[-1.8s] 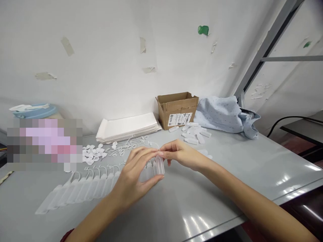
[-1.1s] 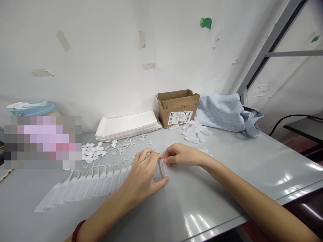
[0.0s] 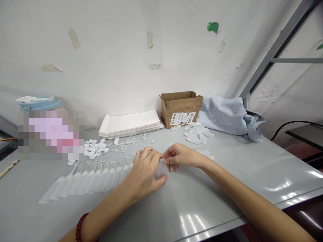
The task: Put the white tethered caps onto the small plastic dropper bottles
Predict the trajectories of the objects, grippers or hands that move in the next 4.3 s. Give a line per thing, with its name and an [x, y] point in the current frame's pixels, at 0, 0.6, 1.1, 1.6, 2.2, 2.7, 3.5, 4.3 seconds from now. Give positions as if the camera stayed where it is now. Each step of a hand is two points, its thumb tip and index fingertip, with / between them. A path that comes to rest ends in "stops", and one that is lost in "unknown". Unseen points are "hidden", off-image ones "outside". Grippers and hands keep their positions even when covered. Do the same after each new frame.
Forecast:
small translucent dropper bottle: [204, 153] [204, 153] [204, 153] [198, 152] [176, 137] [159, 150] [154, 156] [154, 161]
white tethered cap: hidden hidden hidden hidden [143, 137] [146, 151] [151, 152] [152, 154]
left hand: [161, 173]/[164, 162] [156, 164]/[153, 149] [121, 144]/[123, 147] [149, 141]/[148, 144] [146, 138]/[147, 139] [145, 153]/[148, 152] [150, 156]/[154, 155] [151, 154]/[149, 154]
right hand: [165, 163]/[164, 164] [175, 155]/[173, 154] [202, 149]/[201, 151] [203, 154]/[199, 150] [175, 142]/[173, 139] [158, 155]/[162, 148] [156, 160]/[146, 149] [149, 167]/[150, 154]

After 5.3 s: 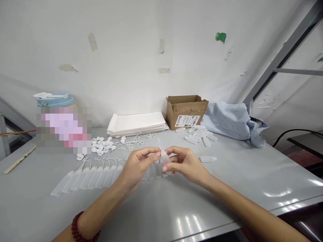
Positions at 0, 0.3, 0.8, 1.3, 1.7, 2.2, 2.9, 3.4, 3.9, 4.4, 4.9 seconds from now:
small translucent dropper bottle: [166, 160] [165, 162] [165, 163] [174, 154] [178, 159] [176, 164] [175, 165] stops
small translucent dropper bottle: [208, 159] [208, 159] [208, 159] [208, 159] [208, 159] [208, 159] [208, 159] [208, 159] [208, 159] [189, 141] [181, 145]
white tethered cap: [163, 153] [162, 155] [162, 153] [172, 144] [175, 150] [173, 157] stops
white tethered cap: hidden hidden hidden hidden hidden hidden hidden hidden hidden [152, 134] [147, 128]
left hand: [160, 153]/[163, 153] [162, 153]/[164, 154] [161, 153]/[165, 156] [173, 161]/[176, 147] [178, 165]/[177, 149] [178, 172]/[176, 158] [175, 172]/[176, 162] [176, 173]/[177, 161] [141, 132]/[141, 134] [155, 137]/[154, 132] [147, 127]/[148, 128]
right hand: [161, 170]/[163, 159] [158, 174]/[163, 159] [163, 158]/[159, 158] [171, 146]/[172, 149] [175, 153]/[178, 159] [179, 161]/[180, 165] [179, 161]/[177, 165] [180, 160]/[178, 164] [208, 164]/[200, 154] [186, 143]/[184, 140] [175, 145]/[173, 142]

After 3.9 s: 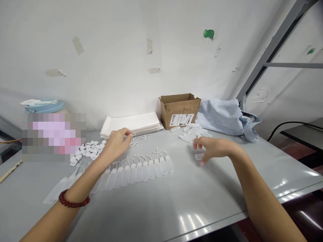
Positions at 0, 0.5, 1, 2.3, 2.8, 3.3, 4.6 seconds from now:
small translucent dropper bottle: [201, 157] [182, 140] [173, 144] [151, 158] [151, 157] [155, 156] [179, 161]
white tethered cap: hidden [146, 134] [139, 129] [150, 153] [153, 152] [158, 148] hidden
left hand: [134, 133]/[134, 136] [149, 137]/[149, 132] [139, 128]/[141, 128] [149, 151]/[152, 154] [155, 152]/[159, 154] [155, 159]/[161, 149] [178, 168]/[173, 164]
right hand: [201, 162]/[195, 152] [180, 142]/[178, 139] [168, 144]/[166, 141] [156, 160]/[162, 155] [158, 158]/[163, 152] [158, 156]/[155, 148] [175, 159]/[177, 161]

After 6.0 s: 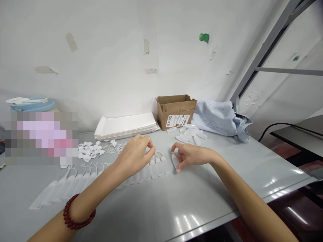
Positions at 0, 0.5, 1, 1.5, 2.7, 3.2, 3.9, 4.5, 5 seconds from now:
small translucent dropper bottle: [176, 162] [177, 162] [171, 164] [170, 165] [166, 167] stops
small translucent dropper bottle: [172, 130] [172, 130] [172, 130] [172, 130] [172, 130] [172, 130] [166, 129] [141, 151] [141, 156]
white tethered cap: hidden hidden hidden hidden hidden [140, 142] [124, 145] [128, 150] [130, 152]
left hand: [153, 146]/[151, 151] [152, 145]/[150, 150] [151, 144]/[150, 149] [152, 145]/[150, 149] [134, 147]/[142, 144] [136, 146]/[140, 149] [126, 141]/[128, 146] [130, 149]/[130, 150] [132, 151]/[133, 152]

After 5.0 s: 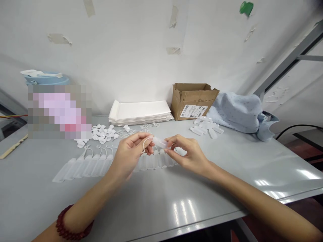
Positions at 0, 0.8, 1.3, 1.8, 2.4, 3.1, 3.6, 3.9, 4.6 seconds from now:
small translucent dropper bottle: [161, 143] [166, 148] [169, 147] [189, 133] [193, 140] [195, 153] stops
white tethered cap: [150, 138] [164, 142] [169, 138] [187, 125] [189, 132] [192, 146] stops
left hand: [152, 137]/[153, 139] [162, 149]/[165, 148] [168, 156]/[174, 139] [189, 139]/[191, 129] [193, 147]/[191, 135] [197, 159]/[191, 151] [196, 160]/[189, 152] [195, 161]/[188, 153] [195, 158]/[186, 144]
right hand: [167, 150]/[169, 151] [164, 154]/[163, 143] [169, 145]/[169, 140] [187, 129]/[186, 128] [190, 136]/[190, 136] [196, 151]/[199, 152] [193, 152]/[197, 154] [193, 152]/[197, 154] [198, 156]/[194, 149]

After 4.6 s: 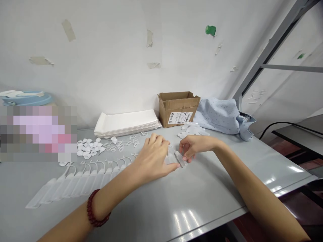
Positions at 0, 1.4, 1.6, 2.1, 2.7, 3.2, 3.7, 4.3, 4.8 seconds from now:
small translucent dropper bottle: [181, 159] [176, 156] [176, 155] [177, 156] [176, 150] [165, 150] [149, 167] [149, 171] [148, 167]
white tethered cap: [177, 153] [173, 150] [172, 149] [173, 150] [173, 144] [163, 143] [155, 158] [155, 161] [153, 159]
left hand: [179, 165]/[171, 152] [150, 172]/[149, 163] [150, 172]/[149, 163] [151, 172]/[150, 162] [150, 170]/[150, 162] [150, 168]/[151, 158] [153, 168]/[154, 154] [155, 171]/[157, 160] [155, 169]/[152, 158]
right hand: [183, 162]/[181, 155] [181, 163]/[174, 152] [180, 165]/[171, 150] [180, 165]/[171, 152] [178, 156]/[167, 145] [165, 157]/[157, 142] [159, 162]/[152, 155] [159, 156]/[159, 158] [158, 160]/[156, 161]

